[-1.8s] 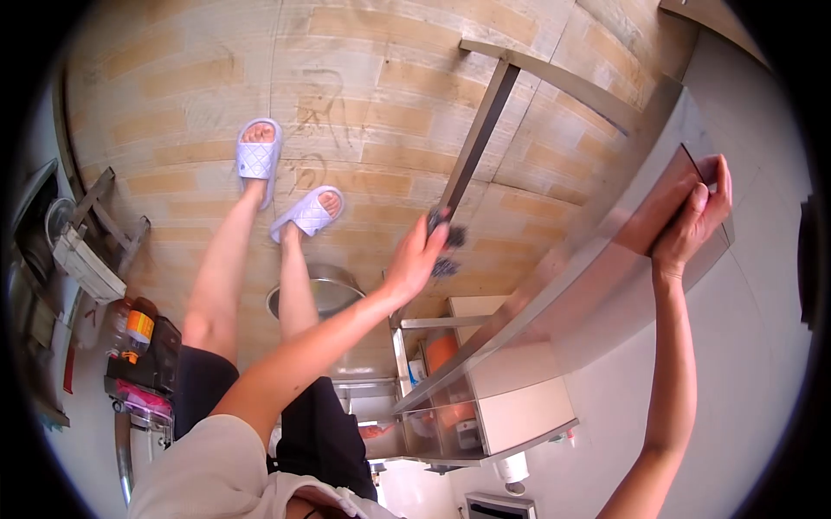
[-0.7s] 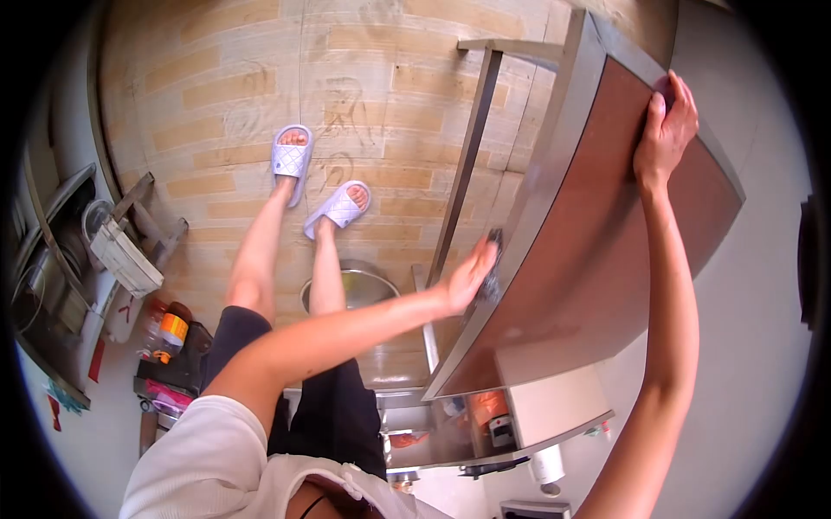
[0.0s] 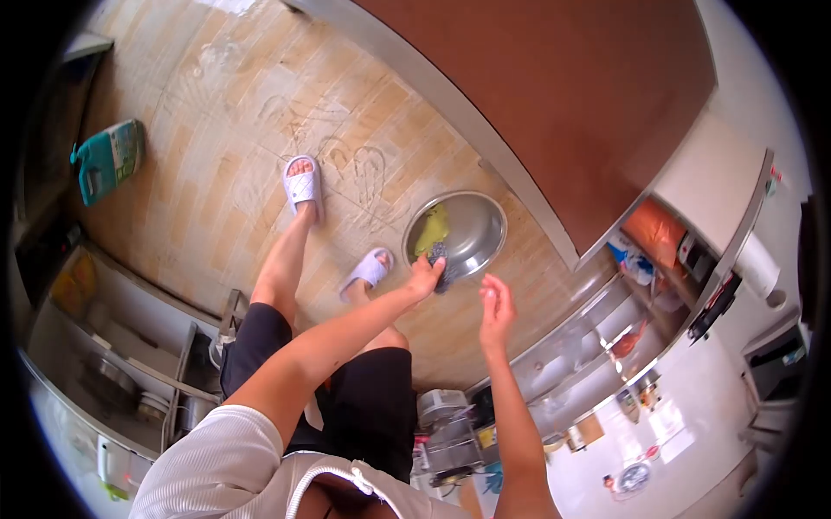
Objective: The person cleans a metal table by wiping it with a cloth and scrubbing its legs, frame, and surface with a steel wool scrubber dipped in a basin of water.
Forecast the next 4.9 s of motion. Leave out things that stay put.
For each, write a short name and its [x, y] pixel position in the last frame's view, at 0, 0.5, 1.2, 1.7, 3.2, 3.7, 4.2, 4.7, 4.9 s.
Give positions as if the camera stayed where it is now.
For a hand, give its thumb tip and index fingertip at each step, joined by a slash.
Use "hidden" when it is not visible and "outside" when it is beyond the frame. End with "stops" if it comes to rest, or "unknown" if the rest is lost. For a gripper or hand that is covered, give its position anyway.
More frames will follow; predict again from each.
steel wool scrubber: [439, 265] [442, 234] [366, 231] [32, 188] hidden hidden hidden hidden hidden
round steel basin with yellow cloth: [454, 236] [454, 236] [389, 243] [59, 182] hidden outside stops
left hand: [440, 261]/[423, 256] [399, 224]/[387, 208] [337, 215]/[335, 213] unknown
right hand: [490, 290]/[487, 279] [474, 275]/[486, 275] [446, 277]/[445, 272] [146, 222]/[163, 188] outside outside unknown

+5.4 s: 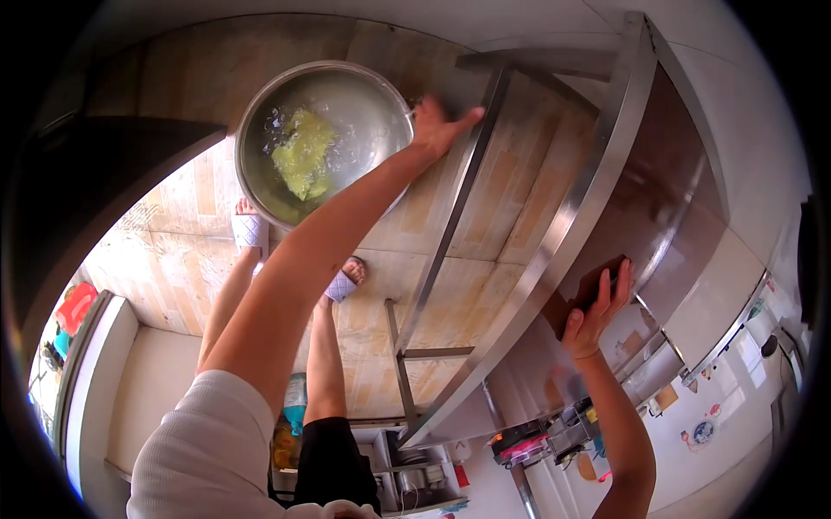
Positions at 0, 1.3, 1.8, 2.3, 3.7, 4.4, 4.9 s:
steel wool scrubber: [448, 101] [502, 86] [503, 84] [469, 175] [490, 124] [422, 283] [400, 350]
left hand: [479, 113]/[434, 93] [509, 76]/[496, 80] [511, 75]/[497, 79] [474, 171]/[466, 169] [497, 114]/[488, 118] [421, 272]/[433, 275] [403, 354]/[396, 339]

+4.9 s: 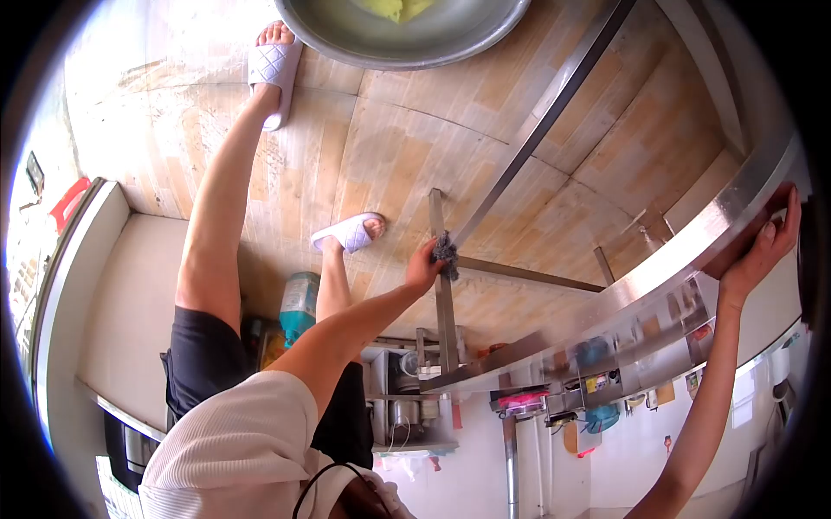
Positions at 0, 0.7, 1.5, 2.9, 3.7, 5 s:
steel wool scrubber: [445, 254] [446, 257] [410, 265] [416, 0] hidden hidden
left hand: [448, 260]/[442, 239] [450, 262]/[438, 258] [415, 258]/[412, 263] [406, 31]/[437, 1] unknown

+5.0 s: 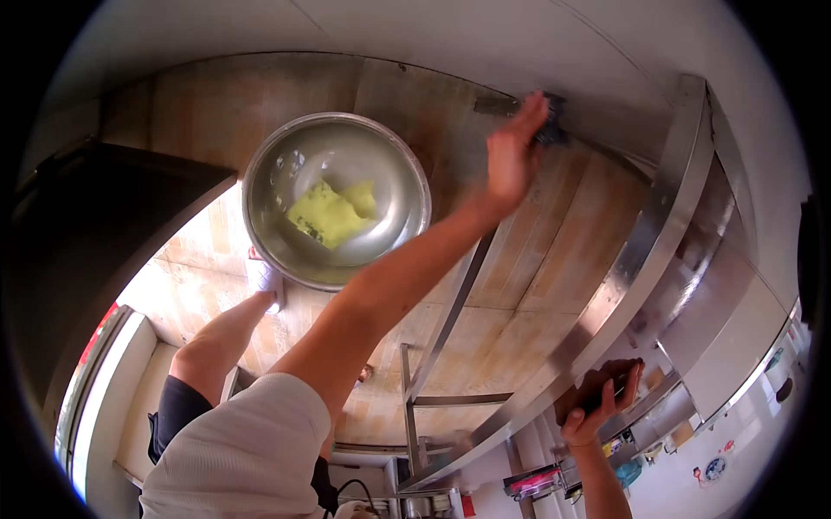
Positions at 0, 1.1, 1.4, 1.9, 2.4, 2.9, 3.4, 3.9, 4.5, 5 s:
steel wool scrubber: [549, 119] [505, 116] [479, 110] [328, 185] [335, 212] [339, 206] [279, 260] outside [491, 516] [625, 463]
metal table with brown top: [643, 337] [643, 337] [643, 337] [643, 337] [643, 337] [643, 337] [643, 337] [643, 337] [643, 337] [633, 456]
left hand: [537, 137]/[548, 101] [506, 102]/[525, 116] [486, 98]/[495, 108] [321, 196]/[320, 170] [299, 254]/[292, 230] [321, 223]/[351, 205] [280, 260]/[281, 248] outside/[411, 515] [474, 492]/[503, 483] [533, 477]/[516, 467]
right hand: [581, 414]/[609, 380] [580, 417]/[608, 384] [582, 417]/[606, 388] [582, 414]/[613, 380] [586, 417]/[613, 388] [584, 411]/[610, 387] [573, 430]/[603, 434] outside/[417, 508] [494, 516]/[496, 508] [624, 462]/[629, 457]

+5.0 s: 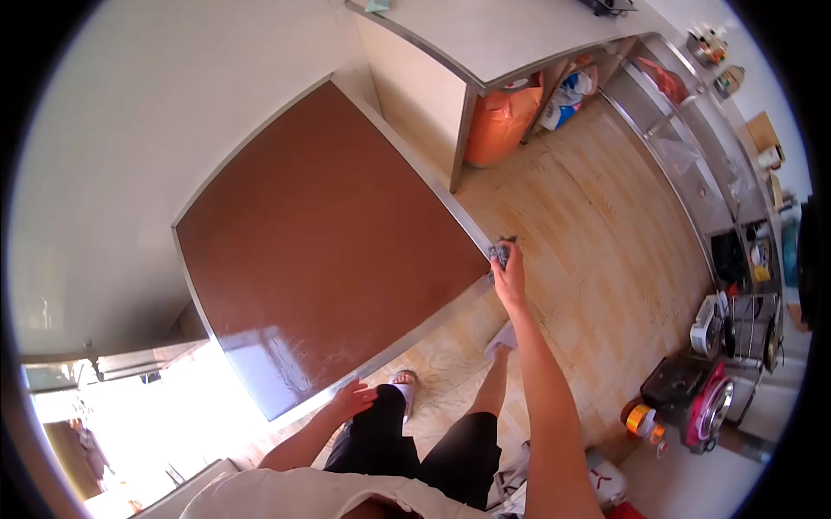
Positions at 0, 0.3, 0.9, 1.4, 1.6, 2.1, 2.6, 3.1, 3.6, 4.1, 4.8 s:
steel wool scrubber: [501, 252] [466, 220] [488, 258] [527, 331] [531, 339] [553, 253] [474, 209] hidden hidden hidden [464, 181]
metal table with brown top: [325, 247] [318, 248] [341, 273] [365, 320] [361, 331] [384, 319] stops
left hand: [356, 376]/[368, 386] [373, 350]/[382, 343] [397, 382]/[397, 379] [435, 440]/[439, 432] [439, 450]/[443, 447] [443, 332]/[415, 333] [412, 317]/[388, 314] [409, 308]/[383, 314] [410, 309]/[385, 312] [412, 315]/[392, 312] [410, 321]/[384, 318]
right hand: [494, 254]/[503, 242] [456, 224]/[466, 209] [483, 265]/[487, 247] [524, 336]/[527, 320] [529, 351]/[530, 330] [546, 256]/[544, 248] [467, 207]/[469, 205] [407, 181]/[410, 175] [442, 210]/[444, 204] [498, 315]/[501, 310] [463, 191]/[460, 179]

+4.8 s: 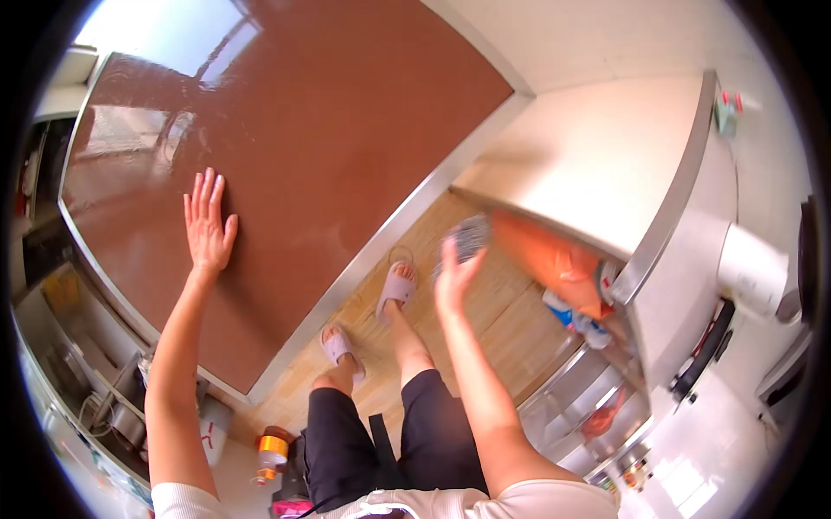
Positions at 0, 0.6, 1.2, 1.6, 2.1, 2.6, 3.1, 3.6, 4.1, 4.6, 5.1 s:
steel wool scrubber: [469, 237] [473, 44] [440, 30] outside [328, 27] [396, 85] outside [361, 53] [472, 132] [447, 136] [425, 137]
left hand: [232, 213]/[220, 175] [229, 225]/[215, 183] outside outside unknown
right hand: [451, 239]/[470, 229] [459, 35]/[470, 53] [431, 27]/[441, 24] outside [323, 27]/[331, 26] [391, 86]/[395, 81] outside [355, 54]/[360, 48] [454, 124]/[460, 136] [437, 127]/[441, 140] [420, 140]/[423, 137]

